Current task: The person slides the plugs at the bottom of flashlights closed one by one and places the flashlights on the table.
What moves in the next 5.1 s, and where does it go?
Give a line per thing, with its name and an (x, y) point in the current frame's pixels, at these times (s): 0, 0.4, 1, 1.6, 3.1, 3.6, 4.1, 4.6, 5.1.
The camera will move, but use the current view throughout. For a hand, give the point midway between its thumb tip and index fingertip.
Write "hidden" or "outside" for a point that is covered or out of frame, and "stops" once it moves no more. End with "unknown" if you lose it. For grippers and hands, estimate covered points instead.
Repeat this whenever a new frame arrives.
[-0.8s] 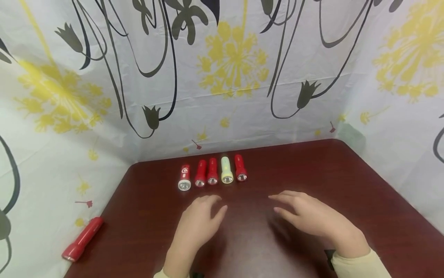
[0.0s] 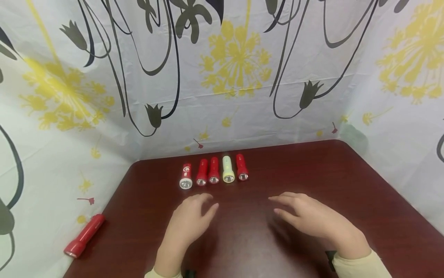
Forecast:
large red flashlight: (85, 236) (85, 236) (85, 236) (85, 236) (117, 221) (147, 194) (182, 194) (204, 198) (211, 206)
left hand: (219, 203) (218, 204) (203, 202) (130, 211) (124, 223) (158, 188) (195, 190) (216, 197) (228, 205)
right hand: (275, 207) (275, 207) (263, 212) (248, 230) (251, 233) (251, 221) (250, 212) (250, 209) (252, 213)

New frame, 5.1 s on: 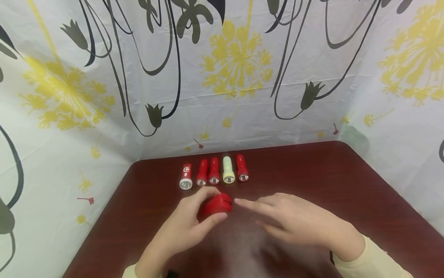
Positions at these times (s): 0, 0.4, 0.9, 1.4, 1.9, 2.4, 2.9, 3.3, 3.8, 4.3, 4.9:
large red flashlight: (212, 208) (216, 208) (217, 212) (219, 214) (218, 214) (218, 214) (218, 217) (219, 216) (223, 221) (226, 227) (227, 219)
left hand: (229, 206) (231, 208) (233, 212) (234, 215) (234, 215) (233, 216) (234, 218) (233, 217) (237, 224) (240, 220) (240, 204)
right hand: (253, 215) (254, 217) (255, 220) (255, 224) (254, 224) (252, 226) (250, 230) (247, 229) (246, 227) (247, 224) (258, 214)

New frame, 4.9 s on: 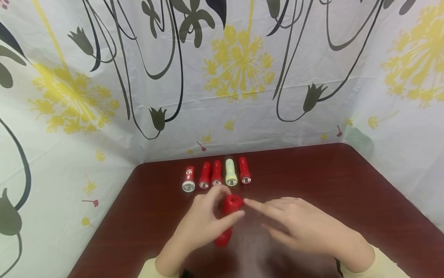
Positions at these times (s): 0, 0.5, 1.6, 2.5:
large red flashlight: (228, 220) (240, 177) (259, 167) (260, 168)
left hand: (242, 206) (250, 158) (266, 155) (266, 155)
right hand: (260, 216) (277, 221) (283, 226) (280, 227)

